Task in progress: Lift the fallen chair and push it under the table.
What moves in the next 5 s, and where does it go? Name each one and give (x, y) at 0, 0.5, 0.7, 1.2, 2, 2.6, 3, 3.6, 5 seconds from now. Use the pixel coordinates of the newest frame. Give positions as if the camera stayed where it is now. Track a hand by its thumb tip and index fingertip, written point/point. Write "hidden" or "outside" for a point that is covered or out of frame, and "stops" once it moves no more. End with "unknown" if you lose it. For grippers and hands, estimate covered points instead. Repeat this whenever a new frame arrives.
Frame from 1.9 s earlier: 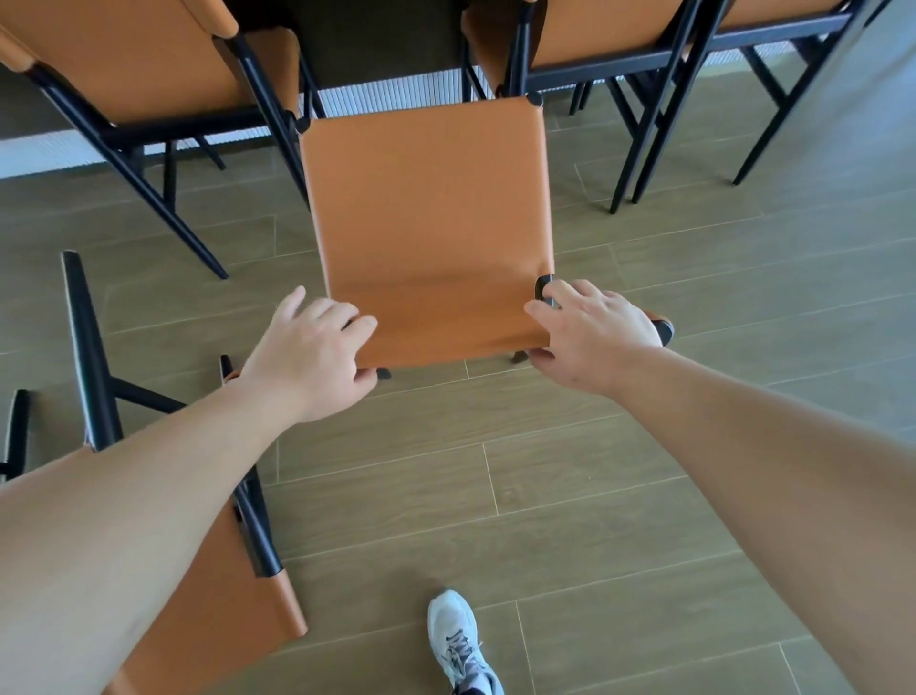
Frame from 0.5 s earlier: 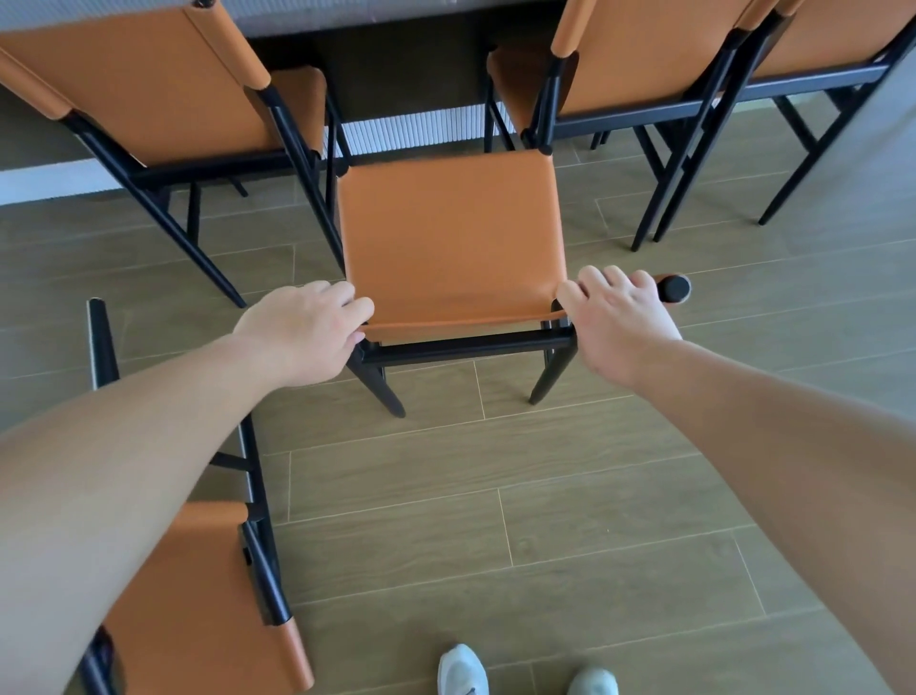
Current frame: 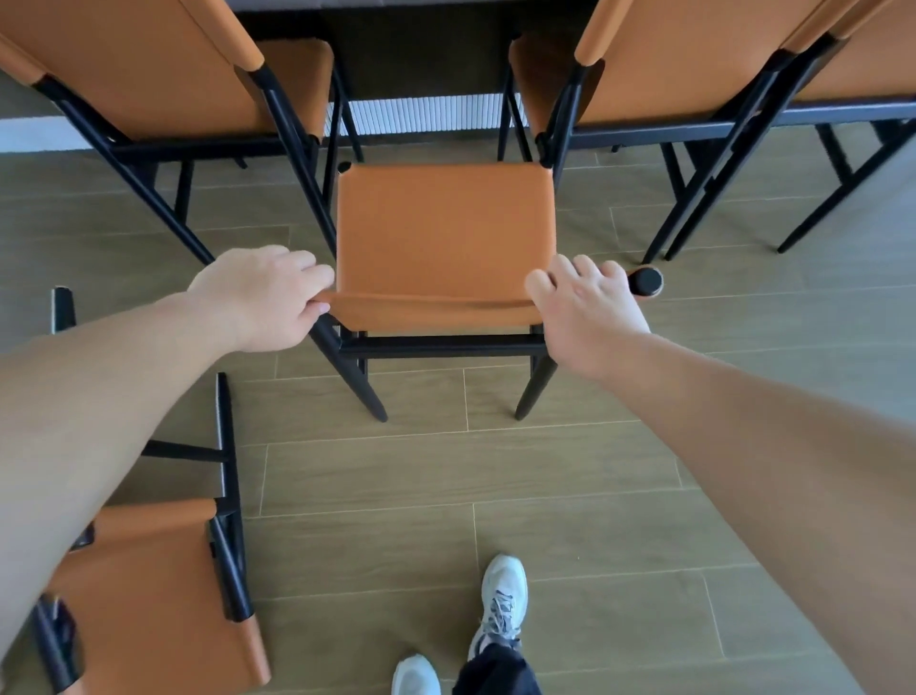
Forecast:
orange chair with black legs: (445, 284) (451, 245) (445, 237) (430, 189) (403, 52) outside outside outside outside
left hand: (325, 297)/(313, 291) (326, 268)/(308, 265) (327, 268)/(306, 264) (313, 196)/(297, 193) outside outside outside outside outside
right hand: (578, 318)/(553, 301) (573, 284)/(550, 272) (573, 282)/(551, 269) (577, 206)/(557, 189) (521, 21)/outside outside outside outside outside

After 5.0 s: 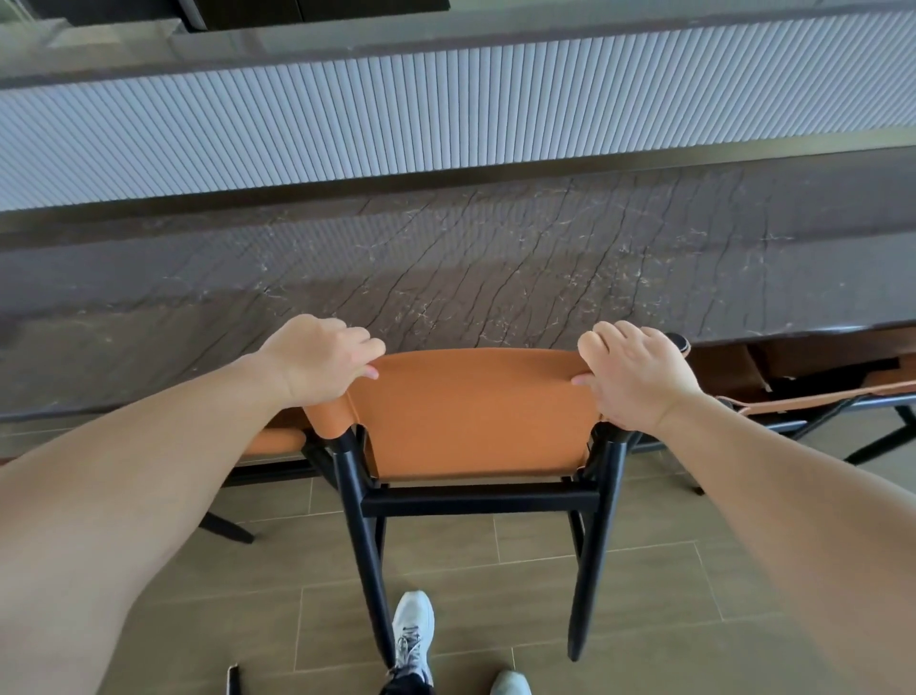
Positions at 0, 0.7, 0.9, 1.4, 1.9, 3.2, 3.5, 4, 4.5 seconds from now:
orange chair with black legs: (479, 441) (466, 426) (478, 424) (496, 415) (464, 414) (498, 440) (512, 447) (465, 433) (454, 432)
left hand: (380, 369)/(366, 356) (371, 360)/(359, 349) (380, 376)/(359, 372) (392, 375)/(372, 372) (352, 366)/(334, 358) (385, 439)/(367, 441) (407, 450)/(393, 450) (356, 406)/(334, 405) (353, 421)/(339, 414)
right hand: (578, 377)/(600, 358) (570, 372)/(588, 354) (572, 359)/(588, 336) (577, 340)/(590, 317) (557, 371)/(570, 356) (575, 382)/(581, 367) (603, 409)/(612, 393) (555, 422)/(554, 407) (557, 424)/(555, 409)

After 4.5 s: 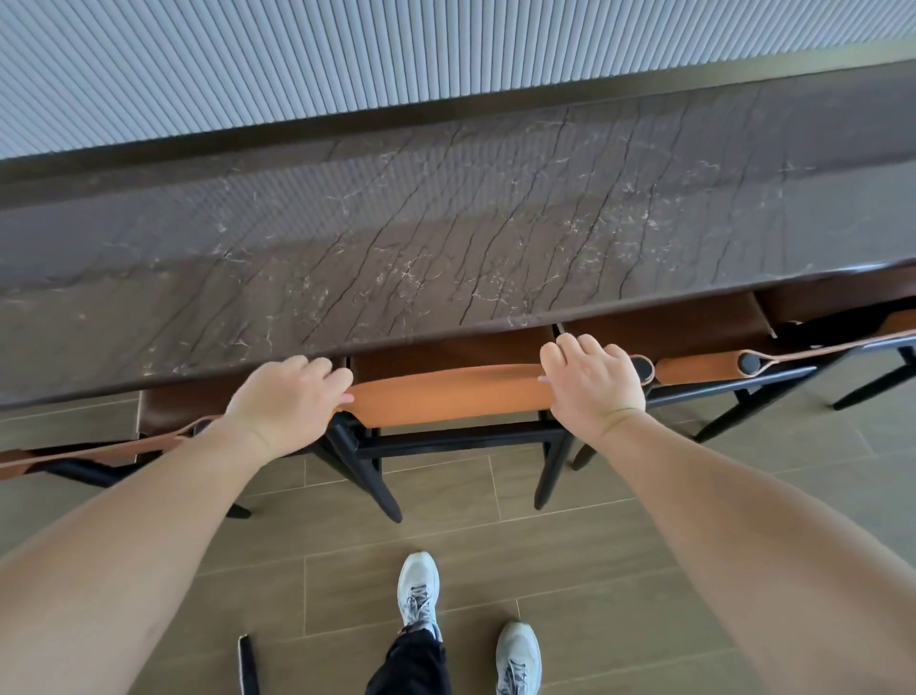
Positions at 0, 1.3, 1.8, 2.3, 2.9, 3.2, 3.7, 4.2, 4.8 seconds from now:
orange chair with black legs: (451, 404) (445, 388) (434, 392) (452, 396) (470, 394) (468, 399) (464, 395) (469, 398) (472, 392)
left hand: (336, 399)/(318, 392) (344, 365)/(318, 370) (326, 364)/(303, 370) (342, 406)/(330, 414) (389, 393)/(369, 410) (383, 399)/(359, 415) (403, 418)/(368, 405) (401, 415)/(375, 396) (399, 386)/(418, 389)
right hand: (565, 388)/(562, 373) (551, 365)/(556, 356) (538, 378)/(532, 369) (565, 375)/(546, 365) (599, 378)/(584, 369) (592, 387)/(578, 377) (583, 388)/(577, 376) (588, 405)/(572, 378) (516, 414)/(510, 403)

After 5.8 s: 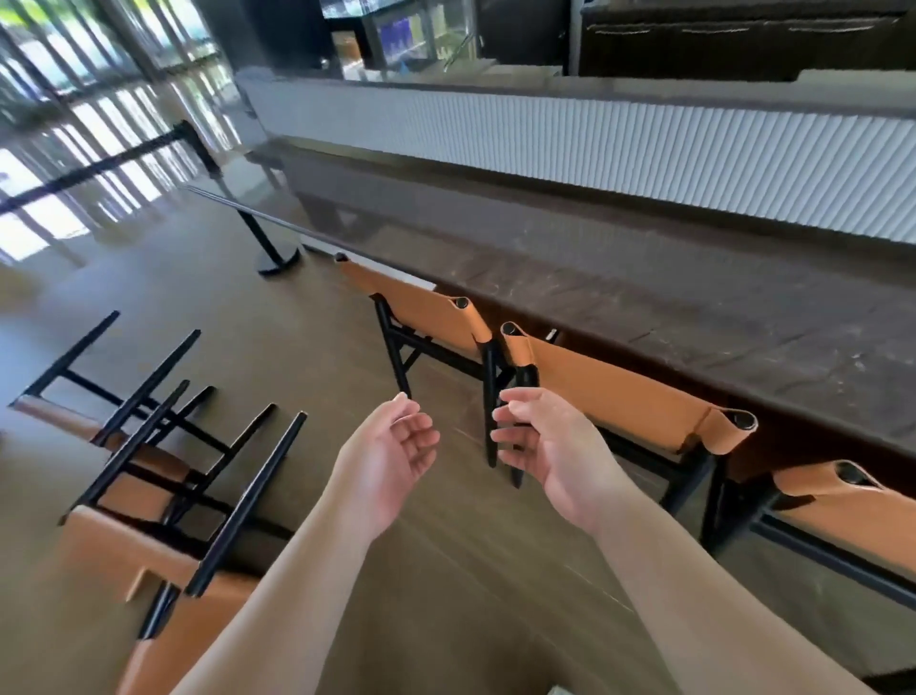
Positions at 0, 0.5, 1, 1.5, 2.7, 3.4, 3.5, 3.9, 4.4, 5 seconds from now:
left hand: (406, 401)/(415, 412) (18, 635)/(19, 655) outside outside outside outside outside outside outside outside
right hand: (516, 407)/(499, 397) (141, 600)/(119, 597) outside outside outside outside outside outside outside outside

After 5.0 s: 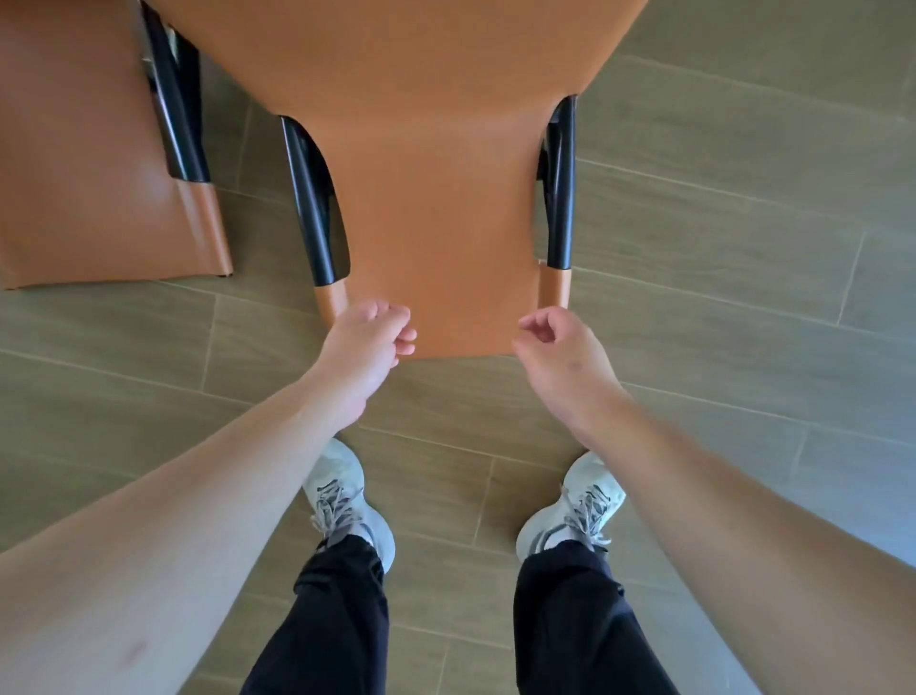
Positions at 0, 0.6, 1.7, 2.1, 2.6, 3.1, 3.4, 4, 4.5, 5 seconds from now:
orange chair with black legs: (429, 129) (429, 129) (444, 226) (435, 140) outside outside outside hidden hidden hidden
left hand: (399, 310)/(406, 314) (417, 358)/(419, 319) (396, 358)/(448, 322) (379, 345)/(451, 307) (346, 288)/(448, 259) (282, 158)/(367, 78) outside unknown
right hand: (517, 332)/(513, 322) (499, 360)/(486, 320) (510, 352)/(481, 312) (525, 344)/(486, 294) (552, 296)/(489, 228) (606, 162)/(511, 56) outside unknown

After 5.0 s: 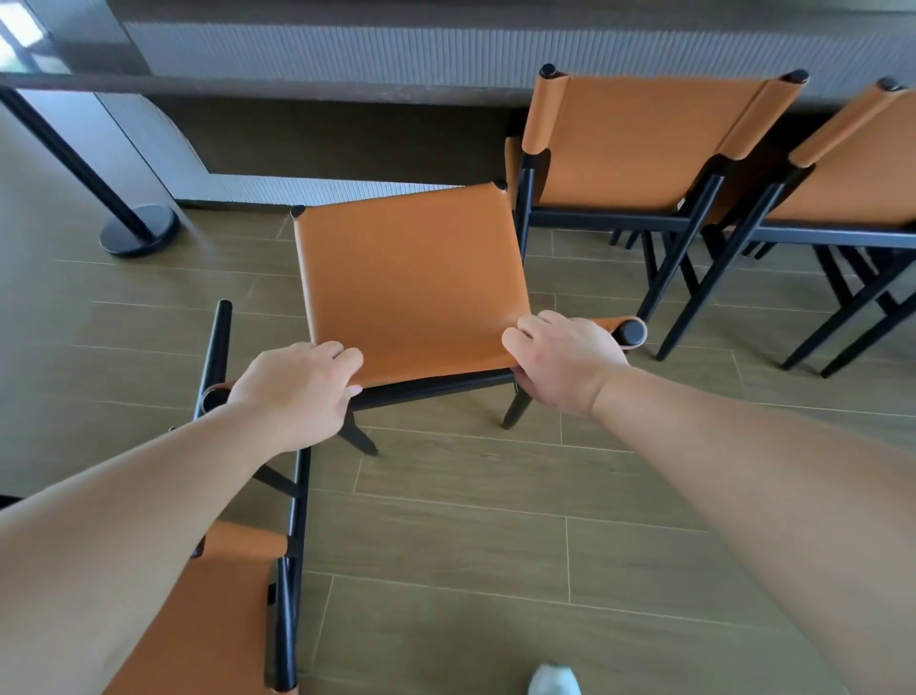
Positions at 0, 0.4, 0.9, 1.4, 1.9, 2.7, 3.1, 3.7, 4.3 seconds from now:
orange chair with black legs: (418, 318) (423, 268) (426, 228) (421, 216) (414, 210) (394, 184) (380, 139) (376, 92) (380, 45)
left hand: (354, 381)/(340, 382) (350, 309)/(335, 310) (343, 258)/(329, 257) (341, 235)/(328, 235) (342, 233)/(328, 231) (295, 196)/(256, 203) (286, 125)/(245, 132) (288, 63)/(237, 58) (284, 5)/(235, 6)
right hand: (520, 360)/(525, 351) (496, 292)/(505, 285) (506, 240)/(490, 237) (499, 223)/(485, 216) (502, 215)/(481, 203) (536, 185)/(516, 170) (509, 120)/(507, 93) (476, 68)/(489, 39) (462, 26)/outside

